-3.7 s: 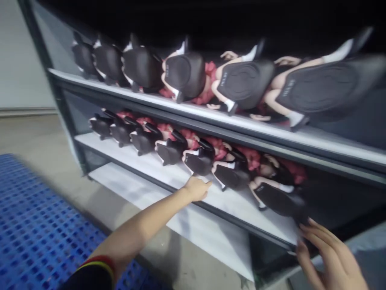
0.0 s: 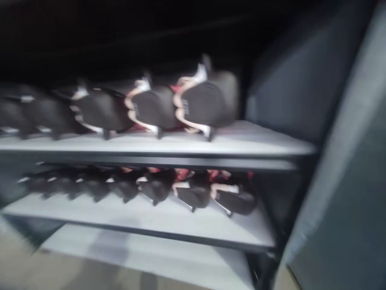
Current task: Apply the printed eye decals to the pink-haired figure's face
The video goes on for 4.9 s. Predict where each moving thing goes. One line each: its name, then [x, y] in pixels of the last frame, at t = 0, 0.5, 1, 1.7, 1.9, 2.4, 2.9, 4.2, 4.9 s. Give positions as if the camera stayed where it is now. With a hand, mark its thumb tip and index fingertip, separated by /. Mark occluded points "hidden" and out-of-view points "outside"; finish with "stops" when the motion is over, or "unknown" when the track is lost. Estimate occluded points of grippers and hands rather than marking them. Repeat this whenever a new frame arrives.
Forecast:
pink-haired figure in black dress: [41, 183] [41, 183] [41, 183] [57, 189] [58, 188] [55, 188] [56, 186] [45, 183] [45, 183]
pink-haired figure in black dress: [66, 184] [66, 184] [66, 184] [86, 190] [90, 191] [89, 190] [78, 187] [84, 186] [84, 186]

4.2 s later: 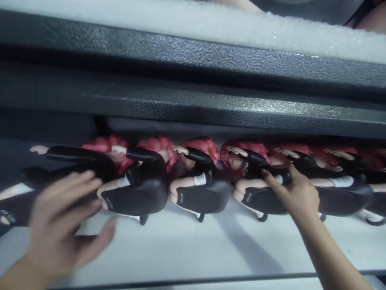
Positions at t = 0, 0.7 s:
pink-haired figure in black dress: [264, 188] [283, 182]
pink-haired figure in black dress: [338, 192] [313, 191]
left hand: [109, 216]/[103, 199] [250, 191]/[258, 180]
right hand: [265, 169]/[276, 174] [320, 167]/[325, 160]

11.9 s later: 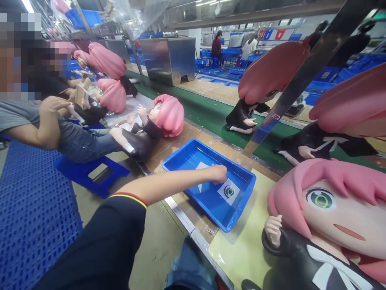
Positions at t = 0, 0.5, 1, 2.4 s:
green eye decal on white paper: [229, 192] [229, 191] [233, 172] [282, 176]
left hand: [231, 184]/[225, 181] [234, 189]/[228, 185] [244, 169]/[240, 164] [295, 172]/[279, 143]

